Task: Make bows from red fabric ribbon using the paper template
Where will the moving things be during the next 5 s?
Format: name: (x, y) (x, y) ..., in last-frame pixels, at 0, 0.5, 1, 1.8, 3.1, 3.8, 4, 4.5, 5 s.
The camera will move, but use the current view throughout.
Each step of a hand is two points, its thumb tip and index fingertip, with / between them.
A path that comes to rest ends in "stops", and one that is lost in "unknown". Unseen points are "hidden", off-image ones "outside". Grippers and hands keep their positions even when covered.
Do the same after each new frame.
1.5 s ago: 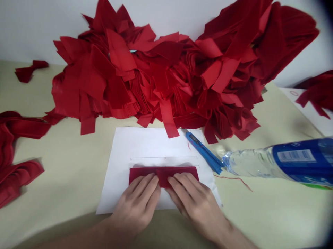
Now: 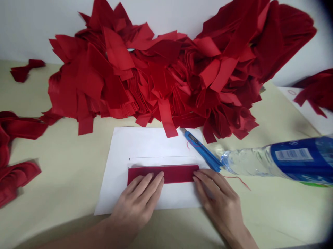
left hand: (152, 194)/(164, 181) (152, 193)/(164, 181) (154, 192)/(164, 181) (151, 197)/(164, 182) (161, 201)/(157, 171) (161, 204)/(159, 173) (162, 205)/(159, 172) (154, 193)/(158, 171) (155, 195)/(155, 172)
right hand: (197, 180)/(194, 174) (196, 180)/(192, 175) (173, 186)/(165, 183) (171, 185)/(165, 180) (172, 185)/(167, 182) (184, 168)/(183, 169) (181, 171)/(179, 171) (170, 184)/(165, 181) (171, 183)/(165, 181)

